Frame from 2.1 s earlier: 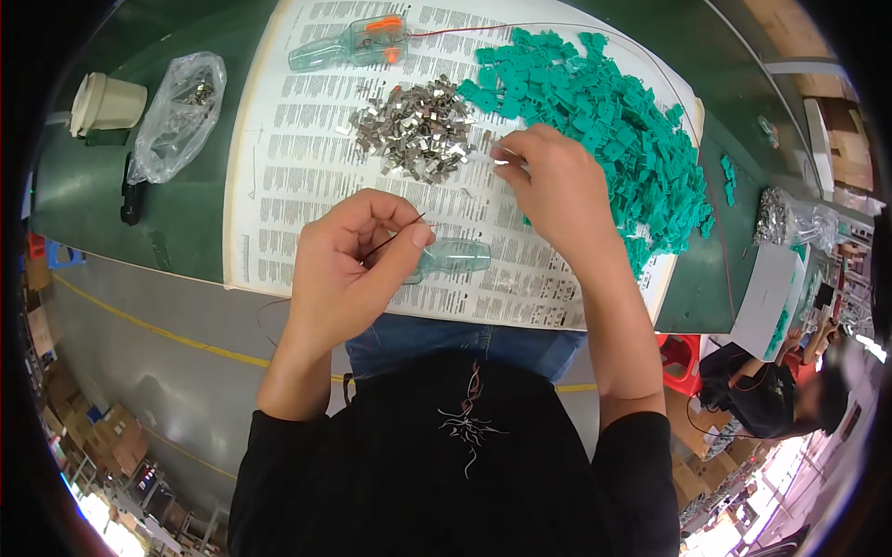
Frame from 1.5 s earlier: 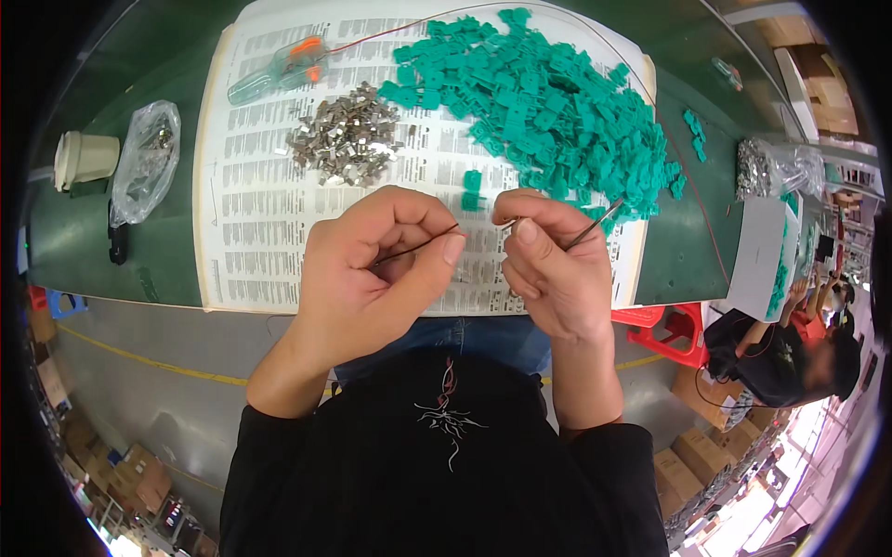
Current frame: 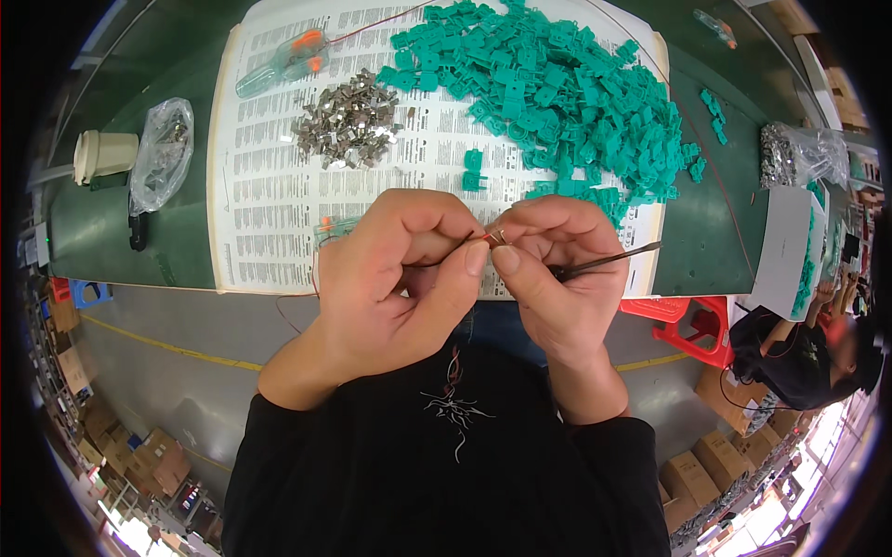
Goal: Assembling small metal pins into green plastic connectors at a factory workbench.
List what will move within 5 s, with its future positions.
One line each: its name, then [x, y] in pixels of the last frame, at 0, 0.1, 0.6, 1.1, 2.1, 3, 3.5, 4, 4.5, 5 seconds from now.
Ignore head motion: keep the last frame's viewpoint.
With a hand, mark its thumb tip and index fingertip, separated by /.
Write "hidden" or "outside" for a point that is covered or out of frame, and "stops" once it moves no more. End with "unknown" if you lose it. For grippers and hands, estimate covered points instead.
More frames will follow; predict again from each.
small screwdriver: [599, 262] [599, 262] [595, 257] [597, 257] [600, 343] hidden hidden [700, 46] outside hidden
small metal pin: [498, 237] [496, 236] [490, 237] [492, 248] [482, 296] [467, 283] hidden hidden hidden hidden
clear and orange plastic assembly with wire: [334, 230] [336, 229] [341, 230] [349, 230] [363, 231] [371, 235] [371, 224] [392, 235] [392, 231] [336, 232]
clear and orange plastic assembly with wire: [715, 26] [715, 26] [715, 26] [715, 26] [715, 26] [715, 26] [715, 26] [715, 26] [715, 26] outside
left hand: [470, 251]/[465, 212] [470, 248]/[472, 198] [474, 250]/[497, 203] [470, 250]/[473, 230] [457, 298]/[459, 292] [449, 286]/[449, 280] [418, 271]/[414, 266] [360, 237]/[352, 235] [360, 231]/[352, 228] [375, 269]/[365, 266]
right hand: [496, 259]/[516, 218] [492, 258]/[514, 214] [489, 260]/[528, 205] [491, 263]/[531, 202] [491, 296]/[494, 281] [477, 284]/[484, 274] [542, 200]/[551, 180] [697, 55]/[703, 54] [627, 5]/outside outside

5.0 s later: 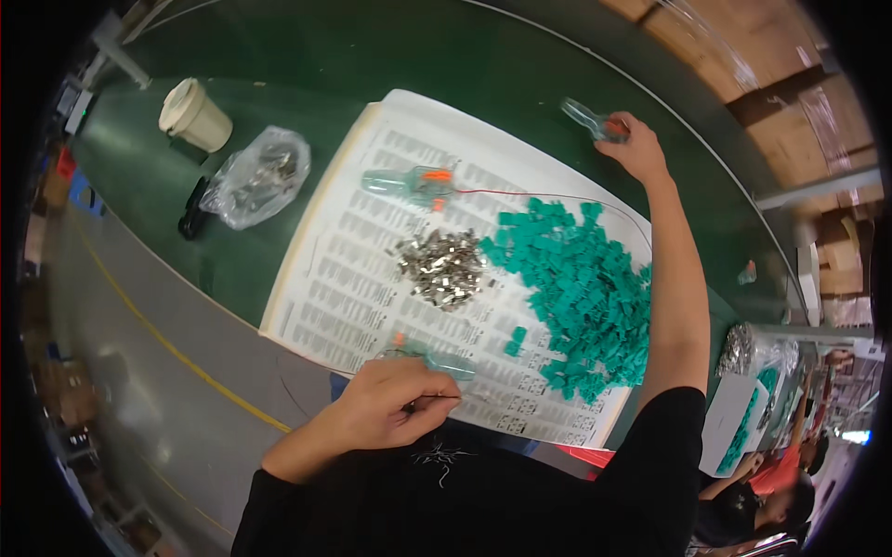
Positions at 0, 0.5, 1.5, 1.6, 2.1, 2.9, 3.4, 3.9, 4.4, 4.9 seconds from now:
small screwdriver: hidden hidden hidden hidden [461, 398] [490, 372] [488, 378] [622, 269] [681, 208] [595, 114]
small metal pin: hidden hidden [432, 428] [433, 425] [372, 392] hidden hidden hidden hidden hidden
clear and orange plastic assembly with wire: [429, 361] [427, 365] [427, 365] [427, 364] [424, 366] [396, 354] [379, 347] [378, 339] [373, 340] [368, 341]
clear and orange plastic assembly with wire: [594, 121] [394, 152] stops
clear and orange plastic assembly with wire: [748, 272] [748, 272] [748, 272] [748, 272] [748, 272] [748, 272] [748, 272] [748, 272] [711, 224] [626, 104]
left hand: [449, 396]/[447, 394] [408, 358]/[406, 353] [421, 419]/[423, 420] [422, 419]/[423, 418] [360, 395]/[359, 386] [416, 357]/[419, 351] [446, 360]/[451, 357] [455, 354]/[459, 351] stops
right hand: [596, 148]/[605, 120] [457, 211]/[457, 184] [439, 430]/[441, 419] [440, 427]/[443, 416] [454, 389]/[459, 367] [502, 373]/[499, 359] [493, 374]/[502, 361] [680, 267]/[682, 260] [691, 219]/[690, 212] [618, 130]/[636, 112]

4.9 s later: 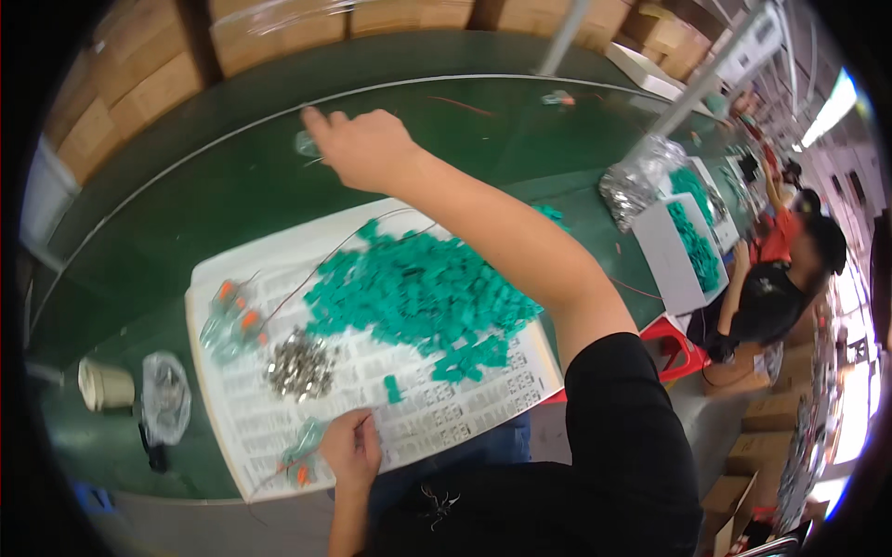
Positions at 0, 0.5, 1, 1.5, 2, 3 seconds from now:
clear and orange plastic assembly with wire: [302, 450] [319, 445] [321, 440] [328, 431] [308, 444] [307, 446]
clear and orange plastic assembly with wire: [308, 143] [233, 259] [195, 356] stops
left hand: [369, 416]/[368, 413] [391, 415]/[387, 413] [393, 410]/[389, 405] [402, 404]/[398, 399] [388, 414]/[385, 412] [371, 413]/[369, 411]
right hand: [340, 156]/[341, 130] [197, 339]/[191, 330] [246, 286]/[223, 266] [254, 279]/[229, 256] [335, 218]/[317, 189] [477, 220]/[467, 203]

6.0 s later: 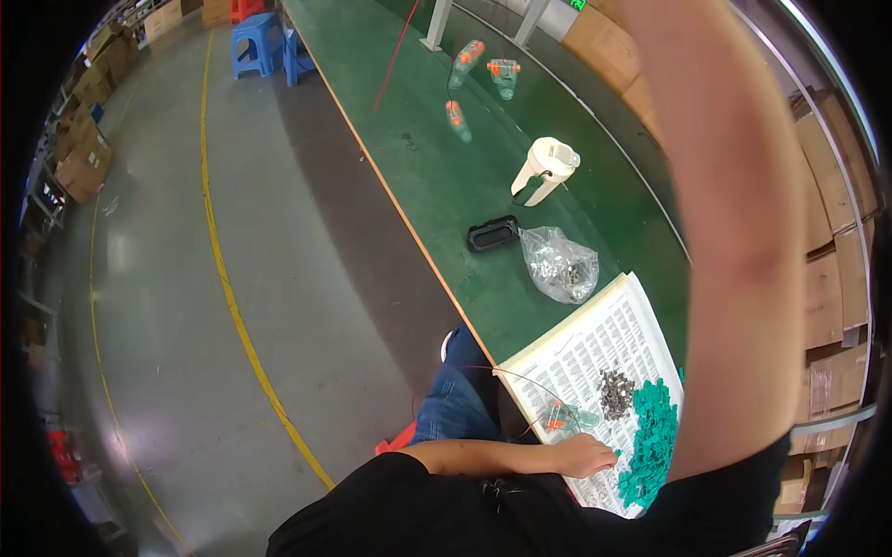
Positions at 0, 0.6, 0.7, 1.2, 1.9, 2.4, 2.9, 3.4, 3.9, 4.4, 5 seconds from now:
small screwdriver: hidden hidden hidden hidden hidden [666, 321] [677, 345] [687, 372] [696, 401] [713, 455] [716, 466]
clear and orange plastic assembly with wire: [569, 418] [570, 416] [570, 417] [572, 419] [558, 415] [564, 413] [566, 414] [567, 414] [574, 416] [572, 416] [592, 424]
clear and orange plastic assembly with wire: hidden [452, 128] [450, 129] [483, 137] hidden hidden hidden hidden hidden hidden hidden
clear and orange plastic assembly with wire: [730, 419] [730, 419] [730, 419] [730, 419] [730, 419] [730, 419] [730, 419] [712, 381] [704, 378] stops
green connector with red wire: hidden hidden hidden hidden hidden hidden [745, 495] [745, 495] [745, 495] [698, 464] [705, 459]
left hand: [607, 468]/[607, 464] [529, 461]/[539, 449] [532, 461]/[539, 450] [566, 466]/[571, 458] [581, 458]/[587, 456] [571, 453]/[580, 452] [567, 448]/[574, 449] [562, 444]/[568, 446] [569, 443]/[576, 445] [564, 446]/[575, 448] [587, 451]/[596, 454]

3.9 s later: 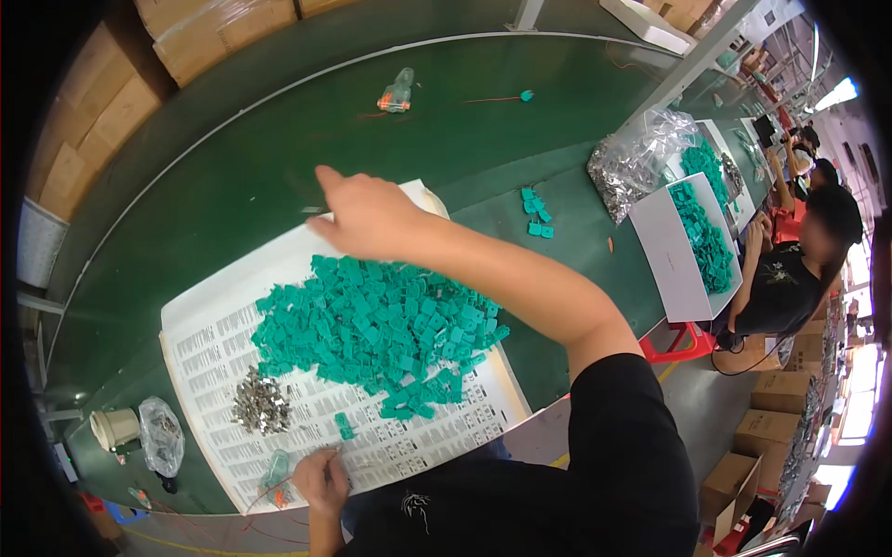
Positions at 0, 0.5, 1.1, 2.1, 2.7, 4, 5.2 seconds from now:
small screwdriver: [318, 214] [524, 103] [502, 156] [366, 350] [370, 354] [393, 361] [389, 363]
clear and orange plastic assembly with wire: [276, 478] [276, 480] [273, 484] [242, 473] stops
green connector with red wire: [527, 96] [525, 135] [462, 188] [344, 386] [322, 386] stops
left hand: [329, 456]/[330, 454] [333, 461]/[333, 458] [329, 460]/[331, 460] [328, 414]/[314, 409] [322, 417]/[310, 413] stops
right hand: [326, 212]/[334, 190] [515, 114]/[519, 104] [470, 189]/[464, 169] [374, 387]/[349, 359] [357, 387]/[345, 348] [357, 395]/[349, 354] [356, 398]/[344, 360]

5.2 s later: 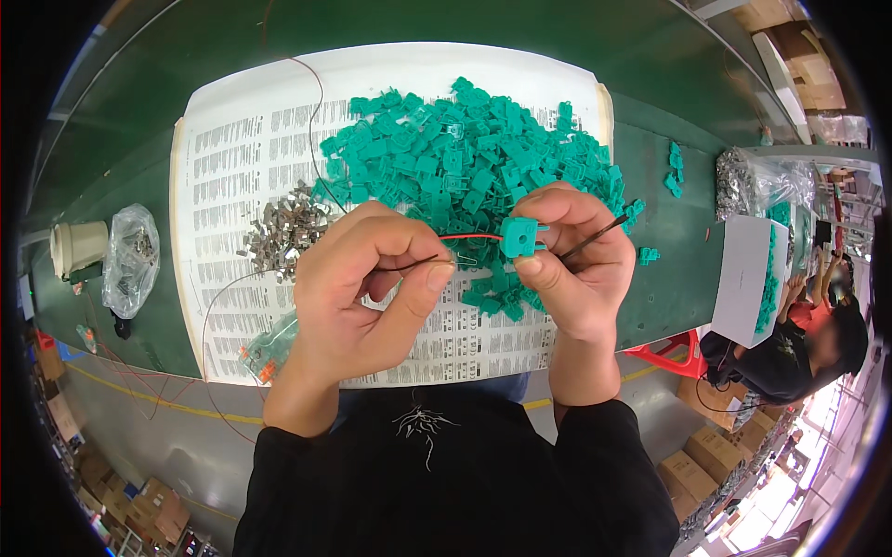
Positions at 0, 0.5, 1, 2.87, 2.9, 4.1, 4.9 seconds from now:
small screwdriver: [592, 238] [592, 238] hidden hidden hidden [482, 370] [484, 362]
small metal pin: [447, 259] [447, 261] [447, 265] [382, 312] [383, 316] [395, 399] [385, 391]
clear and orange plastic assembly with wire: [270, 350] [269, 350] [269, 353] [263, 363] [262, 363] [259, 400] [247, 411]
green connector with red wire: [520, 237] [518, 238] [519, 241] [502, 91] [502, 91] hidden hidden
green plastic connector housing: hidden hidden hidden [415, 297] [413, 304] [402, 409] [404, 405]
left hand: [446, 269]/[427, 258] [444, 267]/[433, 260] [443, 272]/[427, 263] [375, 320]/[374, 308] [378, 324]/[376, 312] [378, 411]/[366, 386] [363, 411]/[353, 385]

